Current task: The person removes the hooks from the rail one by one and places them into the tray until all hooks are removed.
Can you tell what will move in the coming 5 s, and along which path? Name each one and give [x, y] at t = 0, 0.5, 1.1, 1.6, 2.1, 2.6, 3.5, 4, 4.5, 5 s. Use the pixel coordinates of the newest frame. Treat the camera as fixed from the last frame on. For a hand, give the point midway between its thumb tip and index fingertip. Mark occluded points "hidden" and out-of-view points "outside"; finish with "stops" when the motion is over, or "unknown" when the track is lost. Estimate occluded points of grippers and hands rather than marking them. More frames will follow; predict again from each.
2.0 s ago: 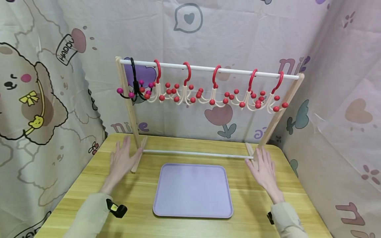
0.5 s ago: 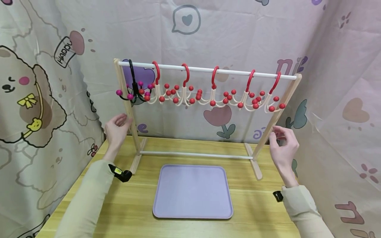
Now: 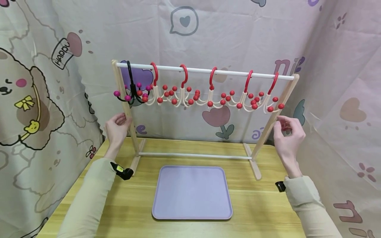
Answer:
red and cream multi-prong hook: [267, 99] [267, 99] [268, 98] [267, 98] [269, 97] [270, 97] [278, 95] [279, 98] [280, 104] [275, 112]
right hand: [277, 119] [273, 103] [272, 87] [269, 85] [270, 84] [271, 83] [283, 79] [285, 83] [287, 90] [281, 101]

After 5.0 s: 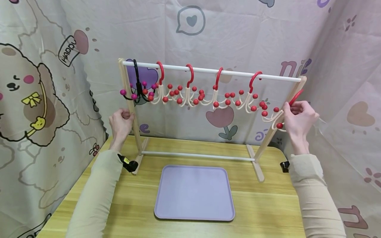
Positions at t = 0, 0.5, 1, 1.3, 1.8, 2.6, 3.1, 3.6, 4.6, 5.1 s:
red and cream multi-prong hook: [281, 114] [276, 123] [270, 131] [265, 137] [251, 144] [221, 154] [205, 162] [188, 165] [176, 171] [174, 172]
right hand: [288, 103] [283, 113] [272, 123] [267, 131] [252, 139] [222, 150] [205, 157] [188, 162] [175, 165] [173, 166]

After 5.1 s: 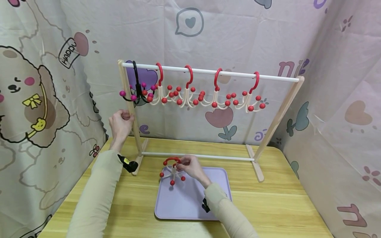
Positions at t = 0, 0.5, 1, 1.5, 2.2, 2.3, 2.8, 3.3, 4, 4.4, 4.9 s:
right hand: [172, 166] [172, 169] [173, 169] [174, 168] [177, 160] [179, 158] [190, 142] [213, 124] [241, 107] [250, 100] [253, 91]

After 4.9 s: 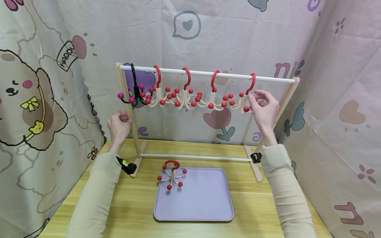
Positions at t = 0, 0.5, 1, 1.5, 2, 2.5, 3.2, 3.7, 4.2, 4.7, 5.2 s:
red and cream multi-prong hook: [245, 98] [246, 98] [246, 98] [246, 98] [247, 99] [249, 97] [253, 95] [251, 103] [243, 121] [229, 136] [213, 153]
right hand: [250, 92] [249, 88] [247, 88] [247, 88] [248, 87] [251, 85] [257, 82] [253, 92] [246, 113] [231, 131] [214, 149]

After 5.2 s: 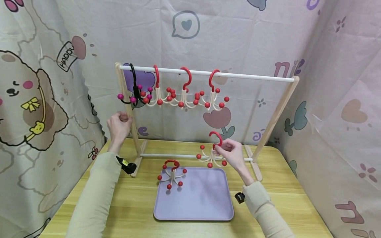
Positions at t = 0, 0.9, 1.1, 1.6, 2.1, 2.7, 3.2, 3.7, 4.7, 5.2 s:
red and cream multi-prong hook: [213, 153] [199, 168] [198, 170] [197, 172] stops
right hand: [213, 148] [198, 165] [196, 166] [195, 169] [194, 171] [193, 172] [193, 173] [193, 174] [195, 169] [198, 163]

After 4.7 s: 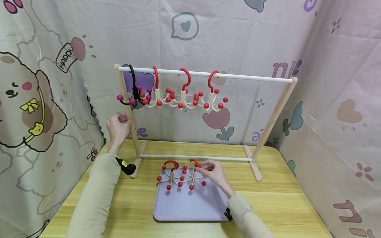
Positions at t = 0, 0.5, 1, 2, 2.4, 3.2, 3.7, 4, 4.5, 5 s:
right hand: [195, 169] [197, 164] [201, 148] [214, 113] [215, 106] [209, 91] [207, 86] [206, 86] [209, 85] [214, 85]

